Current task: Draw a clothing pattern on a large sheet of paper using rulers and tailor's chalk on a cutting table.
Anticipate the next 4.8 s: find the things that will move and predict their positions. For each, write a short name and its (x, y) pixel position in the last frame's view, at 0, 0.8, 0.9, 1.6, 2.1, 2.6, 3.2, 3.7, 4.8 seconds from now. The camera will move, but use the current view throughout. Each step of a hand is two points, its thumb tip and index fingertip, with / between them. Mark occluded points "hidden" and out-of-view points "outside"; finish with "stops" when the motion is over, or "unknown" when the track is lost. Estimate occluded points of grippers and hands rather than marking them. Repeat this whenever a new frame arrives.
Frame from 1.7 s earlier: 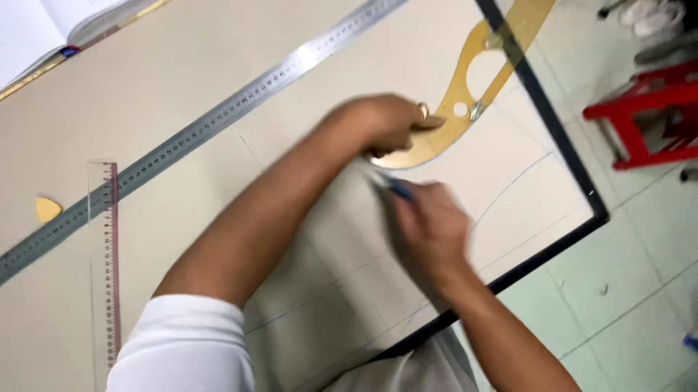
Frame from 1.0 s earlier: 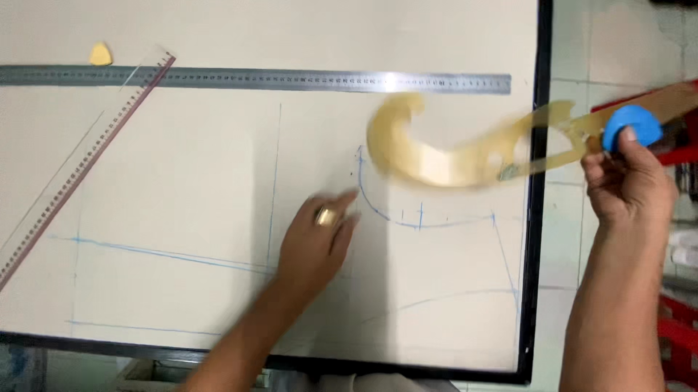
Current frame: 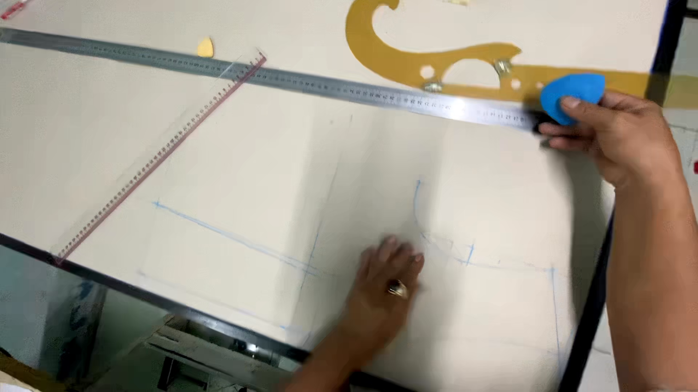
yellow French curve ruler: (480, 72) (439, 92) stops
clear plastic ruler with red edge: (158, 155) (154, 162) (158, 156) (202, 226) (178, 199) (239, 273) (274, 274) (291, 276) (326, 303)
blue tailor's chalk: (573, 97) (364, 338) (348, 337) (350, 357) outside outside outside outside outside
left hand: (409, 285)/(415, 259) (179, 154)/(157, 137) (176, 150)/(160, 135) (218, 215)/(225, 193) (211, 183)/(209, 160) (267, 261)/(279, 243) (303, 262)/(317, 245) (314, 266)/(327, 247) (350, 294)/(365, 275)
right hand: (564, 101)/(562, 98) (359, 346)/(353, 334) (342, 346)/(337, 334) (343, 360)/(344, 345) outside/(360, 382) outside outside outside outside

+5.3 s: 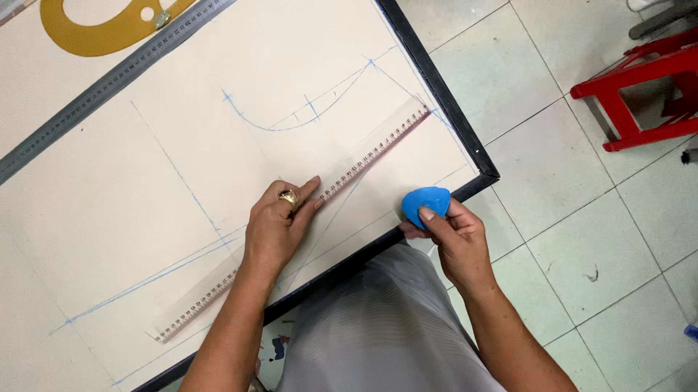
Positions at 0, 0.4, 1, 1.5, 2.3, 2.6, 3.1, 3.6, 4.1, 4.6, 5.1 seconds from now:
clear plastic ruler with red edge: (289, 220) (288, 218) (288, 215) (249, 199) (240, 197) (241, 186) (262, 228) (303, 232) (300, 238) (175, 146) (387, 131)
blue tailor's chalk: (425, 206) (398, 228) (383, 223) (419, 165) (365, 75) (365, 79) (444, 115) (465, 132) (433, 127) (420, 125) (506, 169)
left hand: (318, 202)/(317, 180) (315, 199)/(315, 179) (314, 195)/(316, 176) (274, 170)/(265, 150) (270, 167)/(264, 149) (262, 165)/(254, 146) (292, 207)/(284, 189) (328, 209)/(322, 191) (328, 208)/(323, 191) (154, 106)/(134, 94) (380, 122)/(330, 108)
right hand: (421, 209)/(418, 202) (395, 236)/(395, 235) (380, 231)/(383, 234) (414, 171)/(419, 178) (367, 81)/(373, 82) (363, 82)/(369, 83) (440, 125)/(455, 134) (465, 137)/(469, 151) (431, 130)/(435, 131) (427, 135)/(440, 136) (507, 175)/(501, 173)

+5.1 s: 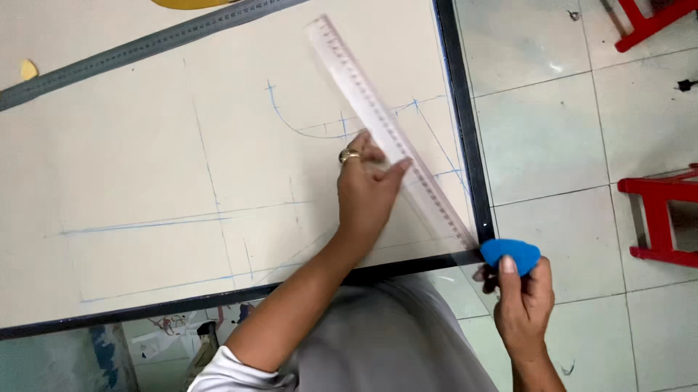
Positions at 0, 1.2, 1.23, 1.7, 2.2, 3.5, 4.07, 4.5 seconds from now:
clear plastic ruler with red edge: (409, 174) (428, 196) (429, 196) (426, 192) (429, 192) (534, 99) (418, 94) (119, 154)
blue tailor's chalk: (509, 256) (429, 107) (423, 103) (397, 83) (437, 152) (583, 203) (522, 245) (361, 275)
left hand: (406, 164)/(365, 133) (428, 187)/(399, 135) (428, 187)/(399, 135) (429, 187)/(400, 133) (431, 188)/(400, 133) (419, 210)/(424, 199) (375, 186)/(383, 177) (121, 152)/(81, 98)
right hand: (508, 262)/(503, 257) (425, 117)/(440, 127) (420, 112)/(433, 122) (397, 93)/(410, 103) (439, 163)/(457, 162) (584, 208)/(575, 201) (519, 249)/(521, 245) (363, 280)/(357, 248)

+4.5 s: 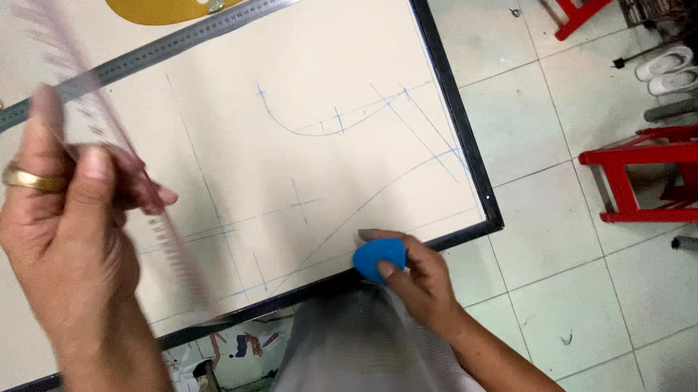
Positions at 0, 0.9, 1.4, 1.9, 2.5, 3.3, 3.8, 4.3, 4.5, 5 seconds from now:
clear plastic ruler with red edge: (120, 163) (294, 244) (291, 242) (290, 235) (258, 238) (257, 198) (252, 195) (252, 194) (252, 194) (213, 165)
blue tailor's chalk: (380, 259) (395, 262) (437, 172) (431, 170) (449, 236) (398, 254) (353, 261) (369, 147) (367, 143) (355, 134)
left hand: (122, 160)/(74, 107) (315, 232)/(313, 210) (313, 233)/(312, 210) (307, 228)/(303, 204) (276, 229)/(268, 202) (278, 189)/(277, 166) (274, 185)/(276, 164) (275, 185)/(275, 164) (274, 183)/(275, 163) (222, 149)/(215, 124)
right hand: (383, 263)/(371, 234) (396, 267)/(402, 271) (438, 178)/(441, 175) (432, 176)/(433, 173) (450, 251)/(452, 241) (398, 262)/(402, 261) (358, 270)/(364, 268) (370, 156)/(374, 156) (369, 149)/(373, 149) (371, 149)/(375, 152)

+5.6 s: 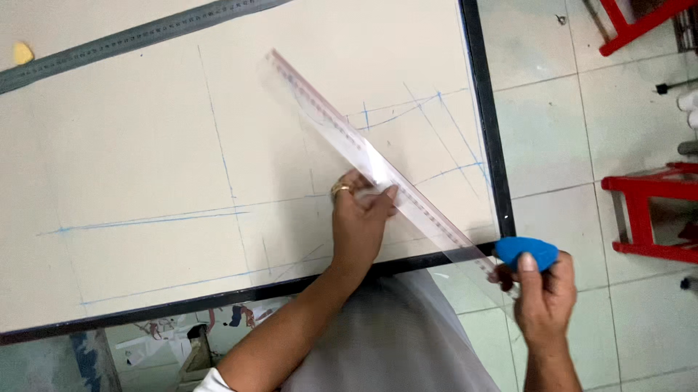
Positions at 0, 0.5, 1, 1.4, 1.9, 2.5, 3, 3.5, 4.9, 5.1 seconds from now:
clear plastic ruler with red edge: (398, 196) (450, 198) (447, 195) (447, 195) (451, 192) (447, 193) (442, 192) (444, 192) (432, 257) (433, 266)
blue tailor's chalk: (526, 253) (573, 226) (569, 222) (569, 221) (472, 146) (402, 125) (386, 119) (461, 169) (517, 342) (504, 325)
left hand: (390, 188)/(368, 176) (413, 176)/(387, 150) (428, 183)/(388, 149) (428, 183)/(389, 149) (429, 180)/(388, 148) (430, 182)/(388, 146) (427, 182)/(387, 148) (429, 177)/(386, 148) (386, 186)/(370, 157) (390, 182)/(374, 152)
right hand: (526, 260)/(527, 255) (572, 232)/(569, 228) (569, 229)/(567, 226) (569, 226)/(567, 223) (475, 152)/(483, 155) (405, 131)/(413, 133) (386, 124)/(392, 125) (465, 178)/(467, 169) (521, 342)/(517, 343) (507, 323)/(496, 325)

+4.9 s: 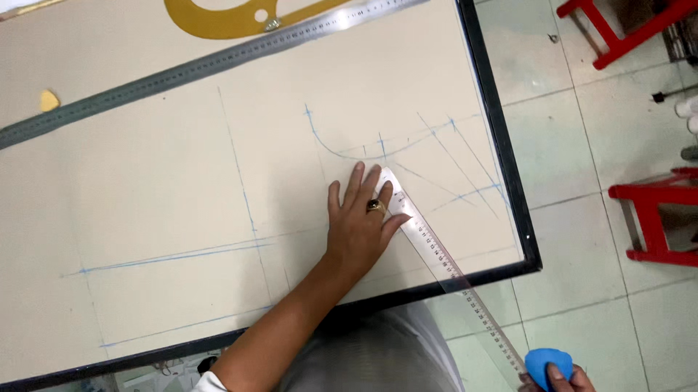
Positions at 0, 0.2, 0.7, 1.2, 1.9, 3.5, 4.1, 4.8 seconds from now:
yellow French curve ruler: (297, 9) (297, 9) hidden hidden hidden hidden (229, 158) (358, 258)
clear plastic ruler with red edge: (455, 283) (458, 294) (457, 295) (460, 295) (454, 293) (452, 259) (325, 76) (375, 103)
blue tailor's chalk: (549, 367) (536, 351) (521, 336) (418, 159) (404, 157) (504, 349) (401, 70) (449, 211)
right hand: (553, 367)/(549, 368) (538, 349)/(527, 351) (524, 336)/(514, 334) (419, 166)/(418, 154) (402, 160)/(398, 151) (502, 347)/(503, 345) (405, 79)/(404, 69) (453, 217)/(435, 197)

